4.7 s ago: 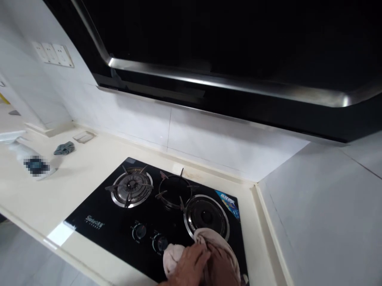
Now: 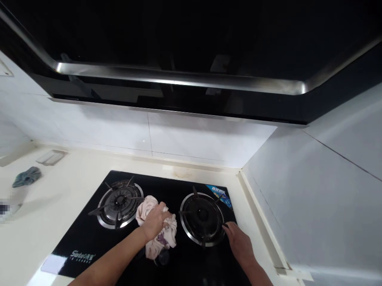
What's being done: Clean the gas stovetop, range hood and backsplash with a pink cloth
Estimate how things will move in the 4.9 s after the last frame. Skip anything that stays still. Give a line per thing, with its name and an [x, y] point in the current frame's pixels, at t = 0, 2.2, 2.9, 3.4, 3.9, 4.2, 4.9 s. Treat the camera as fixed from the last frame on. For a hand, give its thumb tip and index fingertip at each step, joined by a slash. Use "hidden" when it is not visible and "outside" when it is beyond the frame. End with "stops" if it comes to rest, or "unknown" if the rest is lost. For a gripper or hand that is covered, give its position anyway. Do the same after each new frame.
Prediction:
pink cloth: [156, 227] [174, 194] [171, 196] [176, 194] [165, 205] [161, 207] [173, 192]
left hand: [164, 222]/[170, 218] [182, 186]/[183, 183] [180, 189]/[185, 185] [184, 190]/[188, 185] [171, 198]/[173, 187] [158, 207]/[160, 191] [129, 239]/[136, 238]

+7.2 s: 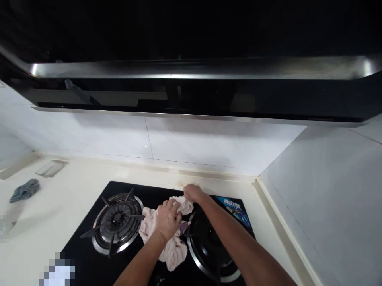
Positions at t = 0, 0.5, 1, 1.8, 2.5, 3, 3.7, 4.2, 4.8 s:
pink cloth: [167, 230] [168, 228] [169, 228] [169, 228] [170, 229] [166, 243] [165, 240] [163, 255] [161, 253]
left hand: [178, 212]/[181, 205] [181, 210]/[182, 201] [177, 210]/[181, 205] [178, 210]/[179, 202] [182, 210]/[183, 202] [179, 242]/[176, 221] outside/[85, 282] [90, 283]/[92, 260] [87, 280]/[93, 261]
right hand: [185, 195]/[187, 191] [194, 193]/[195, 194] [206, 198]/[201, 195] [196, 196]/[194, 197] [204, 198]/[202, 199] [174, 195]/[172, 197] [141, 199]/[140, 198] [153, 261]/[157, 230] [164, 257]/[160, 238]

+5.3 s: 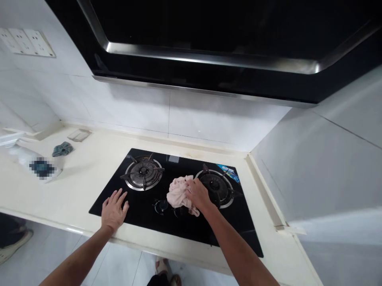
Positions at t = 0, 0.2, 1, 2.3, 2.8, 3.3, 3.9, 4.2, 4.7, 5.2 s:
pink cloth: [182, 194] [187, 175] [185, 196] [189, 246] [263, 267] outside [192, 258] [107, 242] [170, 181] [169, 188]
left hand: [127, 201]/[127, 193] [127, 202]/[128, 193] [127, 201]/[127, 192] [129, 200]/[129, 190] [129, 199]/[129, 191] [129, 199]/[129, 190] [128, 202]/[129, 193] [119, 203]/[122, 196] [102, 207]/[107, 197] [104, 205]/[110, 196]
right hand: [189, 190]/[187, 185] [194, 176]/[191, 167] [184, 193]/[183, 194] [181, 257]/[186, 246] [260, 261]/[261, 250] outside/[270, 277] [188, 258]/[189, 249] [101, 246]/[105, 238] [172, 173]/[178, 171] unknown

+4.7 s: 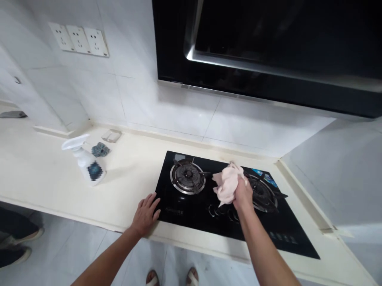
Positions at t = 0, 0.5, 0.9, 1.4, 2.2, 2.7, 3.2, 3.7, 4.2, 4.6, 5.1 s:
pink cloth: [229, 184] [223, 190] [218, 195] [208, 201] [165, 207] [164, 211] [178, 212] [195, 207] [195, 212] stops
left hand: [158, 208]/[160, 198] [158, 207]/[161, 197] [158, 206]/[161, 196] [158, 207]/[161, 197] [142, 204]/[141, 195] [154, 213]/[149, 199] [180, 227]/[179, 205] [183, 235]/[189, 216] [179, 218]/[180, 210] stops

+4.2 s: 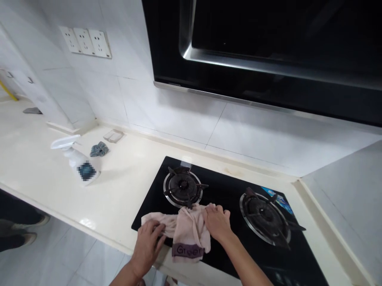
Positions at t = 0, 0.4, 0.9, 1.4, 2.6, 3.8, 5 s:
pink cloth: [184, 230] [186, 229] [186, 228] [192, 226] [192, 224] [153, 228] [155, 225]
left hand: [164, 235]/[166, 225] [163, 231]/[166, 221] [163, 232]/[165, 222] [164, 235]/[167, 224] [164, 236]/[168, 224] [154, 229]/[149, 213] [165, 242]/[164, 220]
right hand: [204, 211]/[205, 213] [212, 207]/[211, 207] [208, 200]/[206, 200] [228, 205]/[229, 212] [212, 197]/[213, 201] [156, 214]/[151, 207] unknown

